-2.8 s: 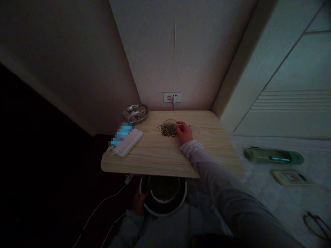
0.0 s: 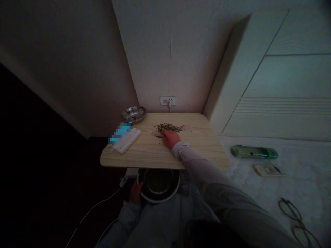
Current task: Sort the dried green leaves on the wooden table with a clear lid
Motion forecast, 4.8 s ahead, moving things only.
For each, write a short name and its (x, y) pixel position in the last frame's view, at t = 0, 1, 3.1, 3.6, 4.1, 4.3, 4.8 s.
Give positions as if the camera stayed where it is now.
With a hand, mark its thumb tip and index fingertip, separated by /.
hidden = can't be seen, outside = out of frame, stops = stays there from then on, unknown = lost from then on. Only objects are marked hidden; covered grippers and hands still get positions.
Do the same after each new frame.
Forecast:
clear semicircular plastic lid: (158, 134) (157, 136) (158, 143) (155, 146) (150, 145) (143, 147) (146, 156)
right hand: (163, 136)/(162, 134) (163, 137)/(162, 135) (165, 146)/(163, 144) (162, 146)/(159, 143) (158, 146)/(155, 144) (151, 145)/(147, 144) (152, 149)/(147, 149)

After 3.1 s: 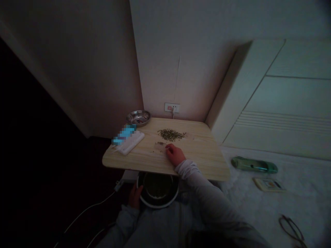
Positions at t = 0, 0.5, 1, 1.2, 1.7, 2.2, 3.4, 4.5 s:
clear semicircular plastic lid: (161, 147) (157, 151) (153, 149) (146, 150) (148, 160) (156, 150) (143, 151) (148, 159)
right hand: (168, 151)/(166, 149) (165, 151)/(162, 148) (160, 151)/(157, 148) (154, 149)/(150, 148) (155, 153)/(150, 153) (165, 151)/(162, 148) (150, 151)/(147, 147) (156, 156)/(153, 153)

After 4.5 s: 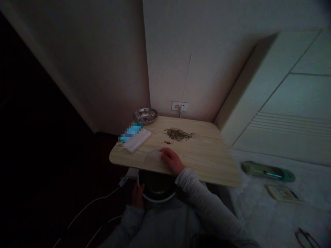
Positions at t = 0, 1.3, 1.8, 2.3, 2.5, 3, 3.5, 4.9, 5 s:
clear semicircular plastic lid: (154, 158) (166, 140) (163, 143) (160, 148) (160, 150) (159, 165) (169, 143) stops
right hand: (163, 156)/(160, 152) (172, 142)/(171, 139) (171, 144)/(168, 141) (168, 147)/(165, 144) (168, 149)/(164, 146) (168, 163)/(163, 160) (177, 145)/(173, 143) stops

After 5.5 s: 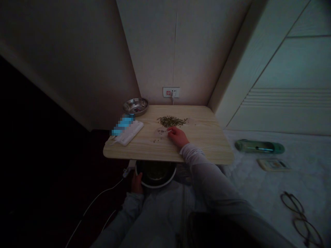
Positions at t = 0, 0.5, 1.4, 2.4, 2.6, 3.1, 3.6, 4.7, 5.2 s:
clear semicircular plastic lid: (161, 133) (158, 136) (156, 142) (154, 155) (156, 149) (165, 135) (161, 141) (160, 137) (163, 124)
right hand: (170, 134)/(167, 131) (166, 137)/(163, 134) (165, 142)/(162, 139) (164, 154)/(161, 151) (166, 148)/(162, 145) (173, 137)/(171, 134) (170, 141)/(167, 138) (169, 137)/(166, 135) (169, 129)/(168, 126)

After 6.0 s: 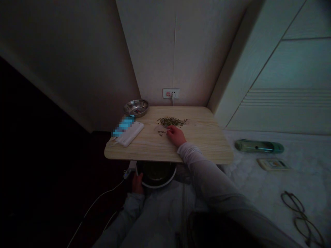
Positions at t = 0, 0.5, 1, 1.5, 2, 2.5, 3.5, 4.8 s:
clear semicircular plastic lid: (162, 129) (161, 131) (160, 134) (162, 136) (163, 136) (161, 138) (162, 145) (161, 148)
right hand: (169, 132)/(167, 129) (169, 133)/(167, 130) (169, 135)/(166, 133) (170, 137)/(167, 134) (170, 137)/(168, 135) (169, 139)/(166, 137) (171, 147)/(168, 144) (171, 148)/(168, 146)

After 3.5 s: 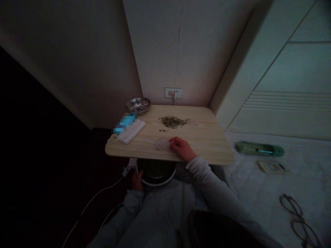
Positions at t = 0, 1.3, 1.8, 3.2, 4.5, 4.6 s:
clear semicircular plastic lid: (163, 143) (162, 146) (161, 150) (161, 151) (164, 145) (164, 146)

